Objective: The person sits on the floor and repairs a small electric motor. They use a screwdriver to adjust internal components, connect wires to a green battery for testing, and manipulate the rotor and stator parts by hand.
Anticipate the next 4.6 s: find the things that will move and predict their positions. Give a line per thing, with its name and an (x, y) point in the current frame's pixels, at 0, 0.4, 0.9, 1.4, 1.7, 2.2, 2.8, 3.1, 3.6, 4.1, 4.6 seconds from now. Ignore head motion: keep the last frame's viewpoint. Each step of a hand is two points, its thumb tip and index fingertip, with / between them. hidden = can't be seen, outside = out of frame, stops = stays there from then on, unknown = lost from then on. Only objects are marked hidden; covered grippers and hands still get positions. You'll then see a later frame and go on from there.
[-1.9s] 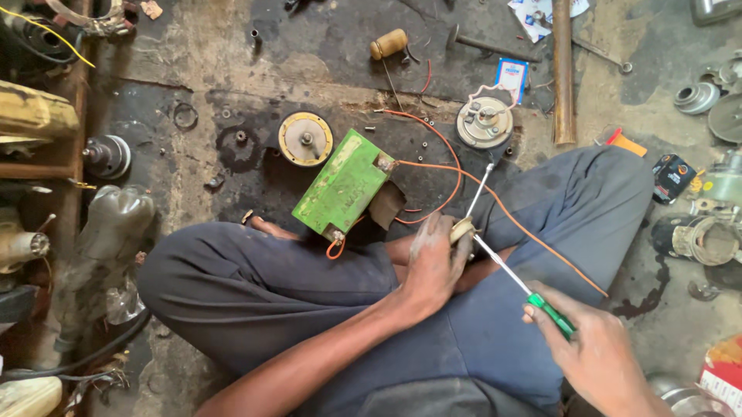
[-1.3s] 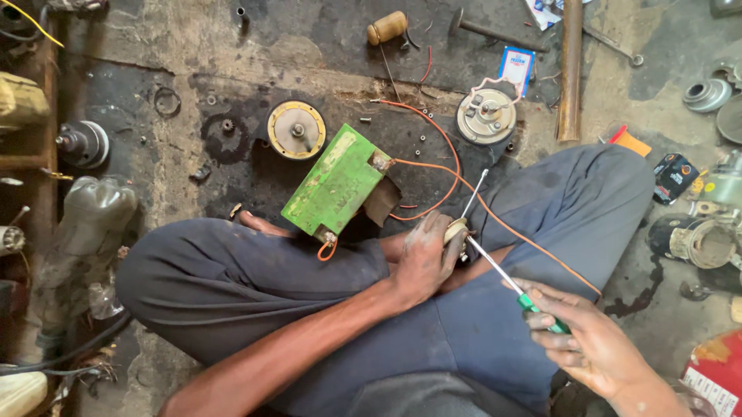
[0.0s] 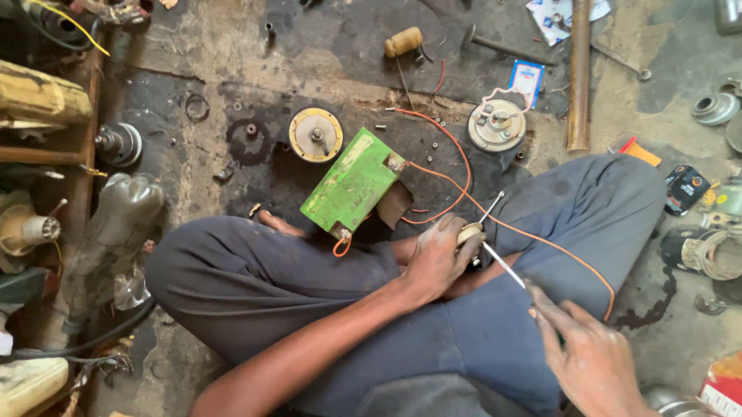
green-handled screwdriver: (523, 285) (525, 287) (533, 287) (522, 279) (524, 275) (530, 286) (527, 272) (525, 280) (542, 164) (443, 126) (443, 126)
round open metal motor housing: (468, 239) (465, 230) (469, 231) (470, 227) (469, 222) (475, 226) (475, 218) (476, 221) (473, 220) (473, 199) (470, 192)
small silver wrench: (489, 210) (486, 202) (486, 204) (481, 202) (481, 197) (487, 203) (484, 196) (486, 198) (495, 178) (490, 163) (510, 158)
left hand: (479, 239)/(471, 230) (473, 231)/(467, 223) (476, 232)/(471, 221) (478, 224)/(470, 216) (476, 220)/(472, 211) (482, 223)/(476, 214) (485, 217)/(479, 212) (483, 223)/(479, 217) (481, 224)/(471, 214) (485, 212)/(478, 189) (466, 215)/(482, 176)
right hand: (534, 318)/(536, 290) (532, 308)/(525, 287) (539, 302)/(526, 292) (530, 300)/(524, 265) (540, 291)/(525, 277) (535, 309)/(530, 288) (533, 291)/(528, 268) (530, 293)/(515, 276) (550, 191)/(548, 169) (518, 147)/(486, 158) (502, 160)/(484, 161)

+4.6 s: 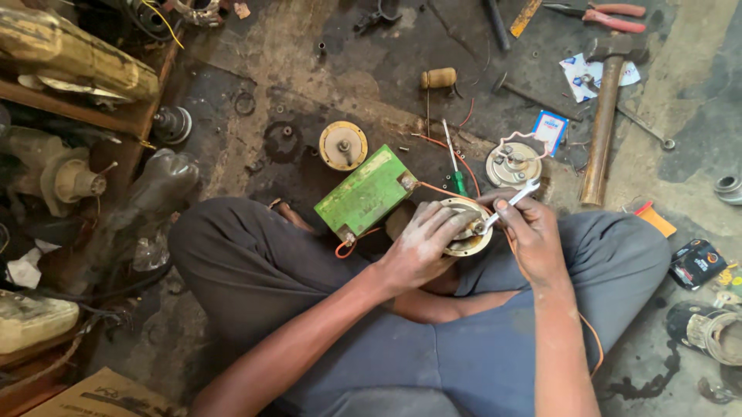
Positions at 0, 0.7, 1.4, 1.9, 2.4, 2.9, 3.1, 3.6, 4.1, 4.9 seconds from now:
round open metal motor housing: (463, 227) (470, 230) (479, 217) (453, 198) (435, 205) (441, 215) (447, 225) (453, 240) (458, 243) (448, 214)
small silver wrench: (509, 204) (523, 210) (506, 208) (489, 218) (530, 211) (516, 245) (511, 248) (473, 226) (472, 224) (478, 230)
left hand: (456, 249)/(474, 214) (455, 258)/(467, 247) (473, 247)/(452, 177) (441, 202)/(450, 184) (433, 200)/(446, 179) (436, 208)/(451, 198) (448, 202)/(462, 208) (450, 212)/(461, 237) (450, 213)/(448, 248) (428, 188)/(431, 214)
right hand: (500, 204)/(484, 202) (525, 191)/(504, 198) (504, 205)/(486, 206) (496, 203)/(471, 206) (549, 222)/(531, 218) (541, 255)/(534, 242) (525, 249)/(524, 241) (489, 216)/(482, 200) (485, 210)/(481, 203) (491, 224)/(494, 223)

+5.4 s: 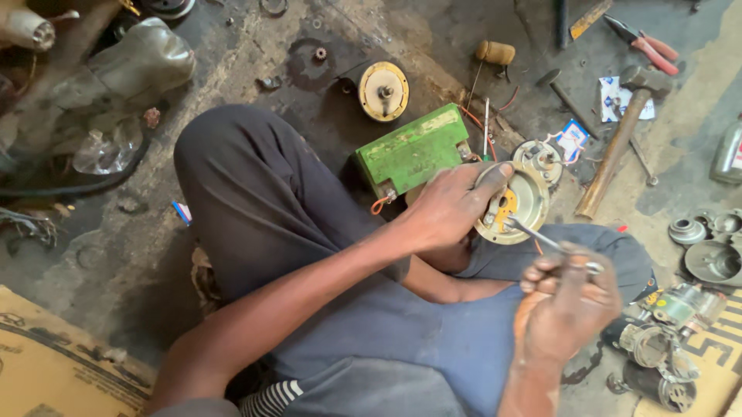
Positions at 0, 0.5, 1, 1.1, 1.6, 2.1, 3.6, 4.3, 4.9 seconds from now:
round open metal motor housing: (511, 203) (510, 241) (509, 246) (507, 247) (534, 204) (535, 190) (495, 199) (495, 212) (504, 212)
small silver wrench: (550, 242) (534, 222) (524, 220) (523, 221) (565, 217) (553, 208) (517, 201) (486, 228) (491, 228)
left hand: (510, 168)/(498, 189) (520, 200)/(497, 238) (517, 209)/(497, 242) (527, 214)/(523, 223) (527, 236)/(518, 186) (513, 210)/(505, 179) (470, 159)/(488, 160) (481, 178)/(476, 199) (476, 174)/(513, 183)
right hand: (584, 251)/(566, 251) (561, 194)/(550, 210) (539, 195)/(534, 208) (538, 197)/(533, 203) (591, 213)/(583, 217) (576, 215)/(571, 220) (532, 205)/(520, 218) (486, 237)/(479, 250) (489, 239)/(476, 258)

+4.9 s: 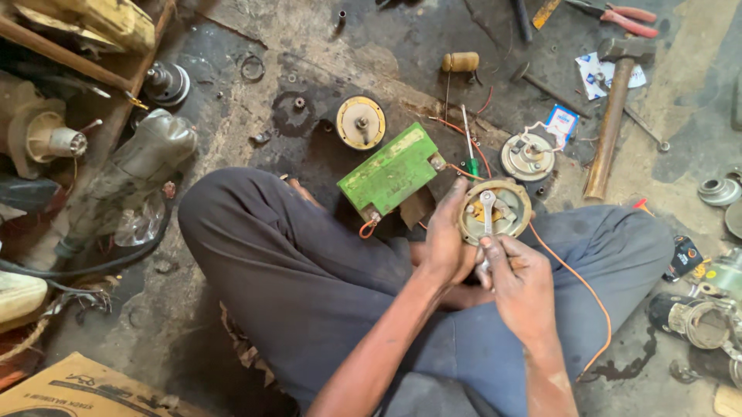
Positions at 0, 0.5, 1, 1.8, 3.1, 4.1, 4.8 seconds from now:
round open metal motor housing: (495, 213) (505, 226) (497, 237) (483, 231) (496, 263) (480, 233) (503, 263)
small silver wrench: (487, 231) (543, 240) (511, 244) (496, 268) (511, 244) (490, 275) (520, 250)
left hand: (460, 182)/(499, 183) (476, 202)/(498, 207) (480, 197)/(516, 202) (465, 192)/(499, 196) (507, 216)/(531, 241) (459, 199)/(492, 200) (504, 216)/(533, 232)
right hand: (487, 242)/(478, 263) (537, 245)/(531, 236) (533, 250)/(517, 237) (507, 281)/(502, 267) (525, 243)/(517, 234) (495, 283)/(488, 277) (543, 249)/(530, 237)

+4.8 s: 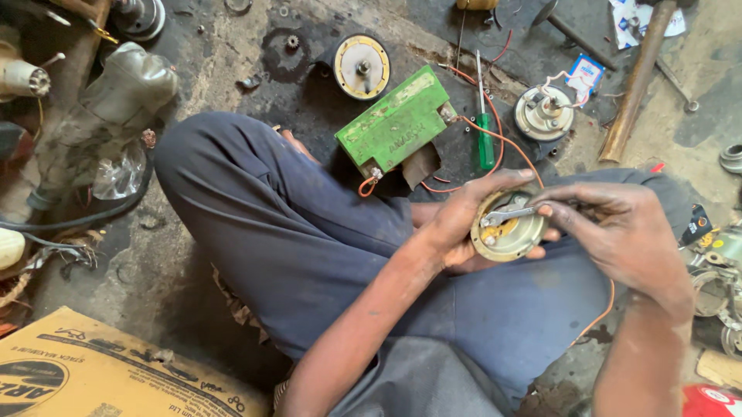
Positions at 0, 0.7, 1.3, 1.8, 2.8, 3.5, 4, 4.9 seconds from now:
round open metal motor housing: (508, 224) (483, 196) (487, 198) (491, 210) (481, 177) (494, 205) (488, 212) (468, 169)
small silver wrench: (527, 211) (509, 217) (532, 208) (510, 193) (503, 225) (514, 195) (501, 193) (452, 236)
left hand: (514, 173)/(543, 192) (494, 155)/(505, 160) (485, 152)/(528, 171) (492, 163)/(522, 181) (458, 142)/(497, 136) (489, 157)/(532, 168) (494, 158)/(525, 180) (442, 131)/(472, 127)
right hand: (552, 210)/(540, 198) (516, 225)/(511, 216) (555, 215)/(543, 198) (529, 196)/(519, 182) (513, 237)/(508, 220) (535, 193)/(525, 182) (516, 191)/(506, 182) (460, 250)/(463, 237)

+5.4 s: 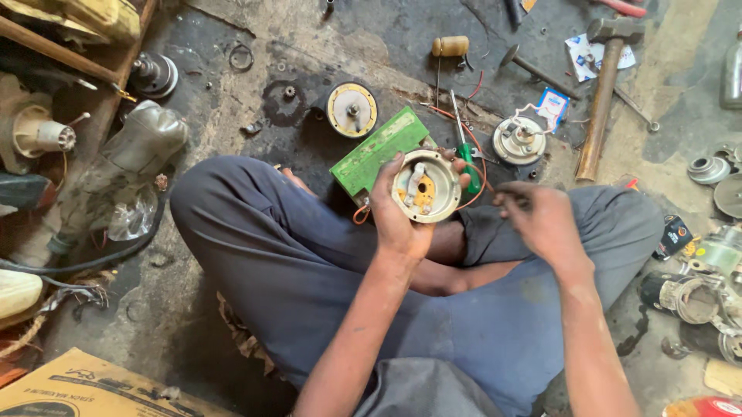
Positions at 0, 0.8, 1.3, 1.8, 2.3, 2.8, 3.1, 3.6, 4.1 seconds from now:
round open metal motor housing: (425, 186) (440, 186) (435, 152) (451, 187) (443, 187) (430, 173) (438, 171) (455, 186) (447, 184)
small silver wrench: (514, 200) (527, 205) (536, 208) (465, 169) (454, 168) (437, 207) (442, 208) (475, 183) (466, 180)
left hand: (396, 157)/(436, 151) (416, 154)/(447, 147) (420, 106)/(456, 120) (444, 138)/(489, 161) (437, 140)/(466, 153) (420, 142)/(441, 145) (424, 139)/(452, 138) (442, 141)/(489, 152) (430, 140)/(475, 156)
right hand: (503, 202)/(498, 191) (477, 166)/(470, 160) (527, 209)/(521, 192) (475, 172)/(468, 157) (460, 171)/(454, 161) (432, 206)/(434, 203) (443, 211)/(446, 209) (487, 191)/(481, 173) (471, 187)/(463, 170)

